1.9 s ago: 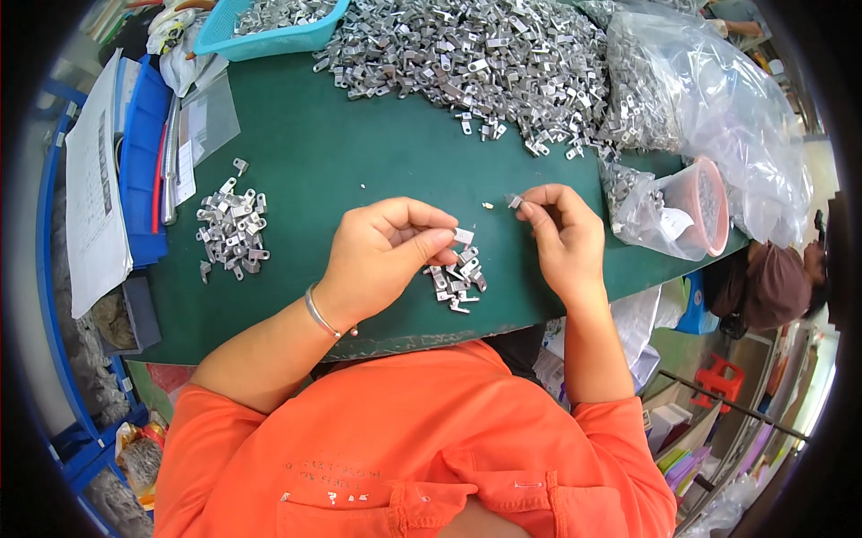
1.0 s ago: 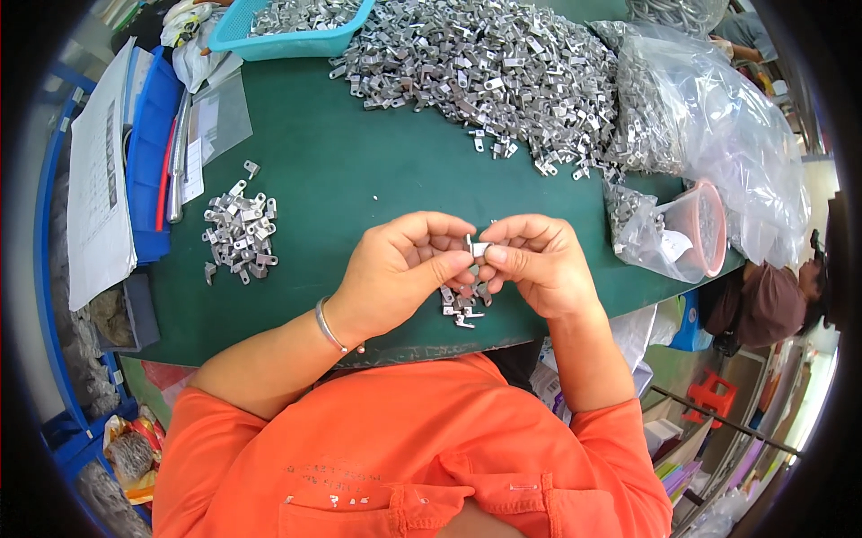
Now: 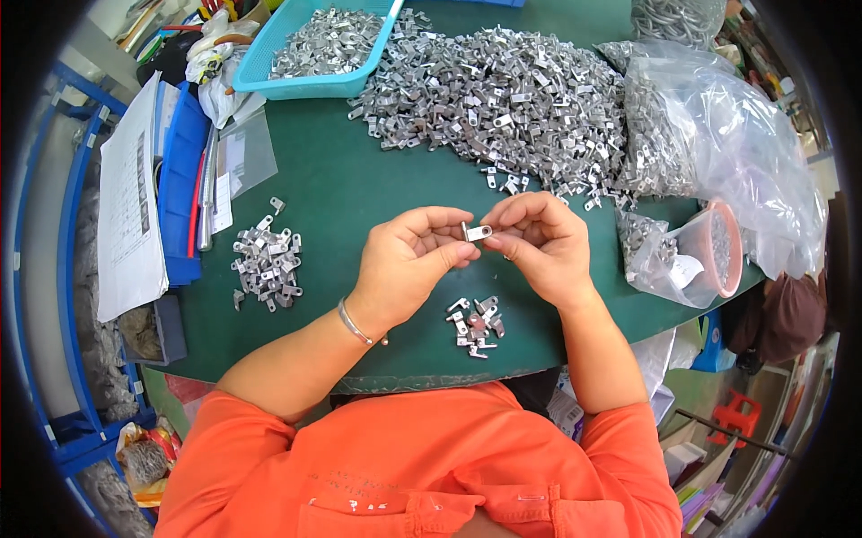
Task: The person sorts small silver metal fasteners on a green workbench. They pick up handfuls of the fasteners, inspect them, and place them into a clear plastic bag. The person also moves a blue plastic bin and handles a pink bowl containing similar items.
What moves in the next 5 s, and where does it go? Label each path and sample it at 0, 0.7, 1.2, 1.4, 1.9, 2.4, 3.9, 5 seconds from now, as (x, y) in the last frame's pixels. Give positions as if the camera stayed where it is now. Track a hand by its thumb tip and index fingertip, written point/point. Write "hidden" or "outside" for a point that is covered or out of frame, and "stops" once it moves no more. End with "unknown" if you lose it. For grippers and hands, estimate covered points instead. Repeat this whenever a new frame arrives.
small silver metal bracket: (475, 233) (476, 304) hidden hidden hidden hidden hidden hidden
small silver metal bracket: hidden (504, 190) (406, 204) hidden hidden hidden hidden hidden
small silver metal bracket: hidden hidden (517, 179) (514, 194) (497, 223) (381, 187) hidden hidden
small silver metal bracket: hidden hidden hidden hidden hidden hidden (476, 177) (456, 227)
left hand: (467, 247)/(468, 215) (474, 295)/(480, 285) (399, 209)/(398, 192) (273, 205)/(272, 198) (409, 231)/(412, 220) (374, 202)/(374, 179) (444, 239)/(435, 217) (443, 232)/(443, 215)
right hand: (494, 238)/(501, 224) (516, 199)/(518, 185) (526, 195)/(531, 187) (528, 192)/(529, 183) (506, 226)/(481, 221) (492, 196)/(501, 194) (492, 180)/(485, 173) (477, 226)/(476, 217)

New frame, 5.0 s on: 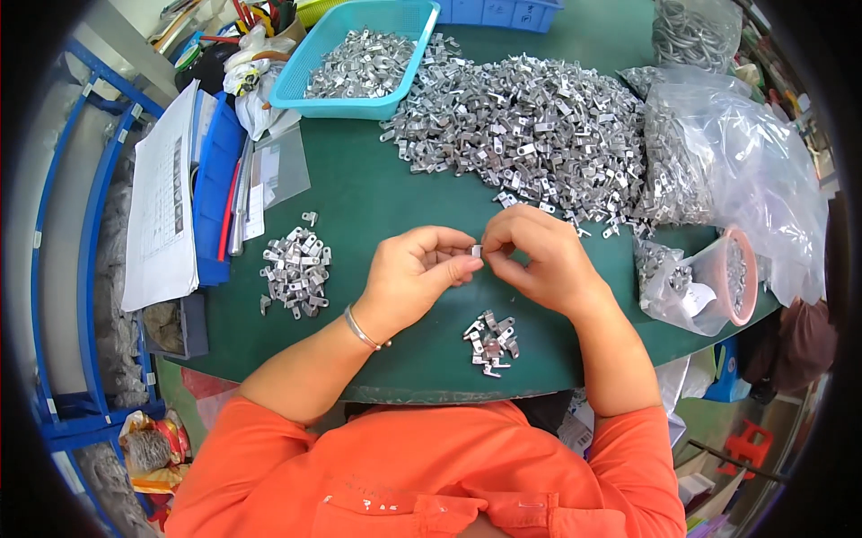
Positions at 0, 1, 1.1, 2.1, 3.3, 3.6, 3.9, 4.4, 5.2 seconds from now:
small silver metal bracket: hidden (490, 233) (490, 233) (499, 319) hidden hidden hidden hidden hidden
small silver metal bracket: hidden hidden hidden hidden hidden hidden hidden (516, 193) (495, 246)
left hand: (465, 255)/(465, 239) (480, 320)/(485, 313) (481, 332)/(485, 328) (487, 329)/(493, 322) (468, 264)/(470, 258) (465, 263)/(468, 260) (465, 264)/(469, 259) (362, 107)/(369, 99) (475, 245)/(483, 235)
right hand: (497, 251)/(496, 242) (518, 292)/(512, 284) (518, 270)/(511, 261) (528, 270)/(522, 264) (496, 250)/(490, 250) (531, 206)/(521, 205) (526, 219)/(515, 211) (533, 198)/(527, 192) (506, 245)/(499, 241)

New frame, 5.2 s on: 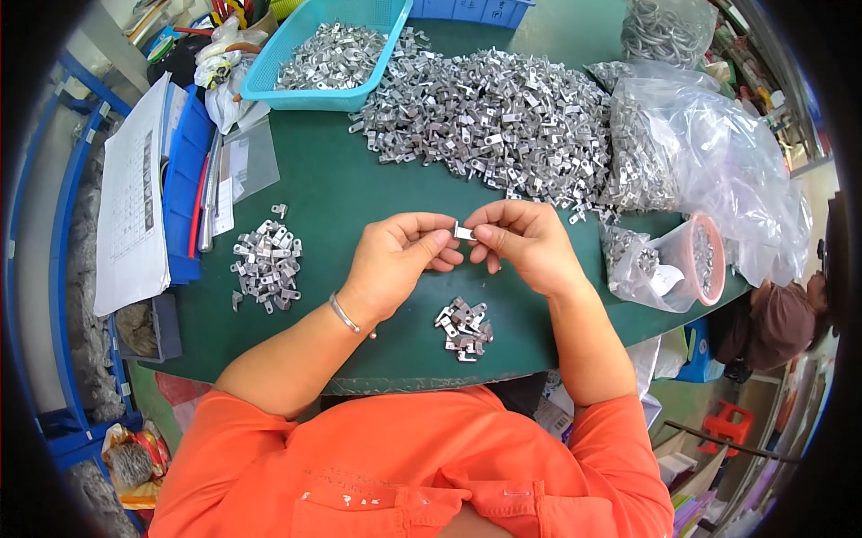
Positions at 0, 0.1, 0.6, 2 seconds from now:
left hand: (445, 232)/(452, 222) (446, 232)/(452, 225) (442, 229)/(450, 237) (377, 124)/(372, 112)
right hand: (476, 231)/(468, 228) (475, 238)/(469, 232) (475, 237)/(467, 234) (481, 179)/(474, 169)

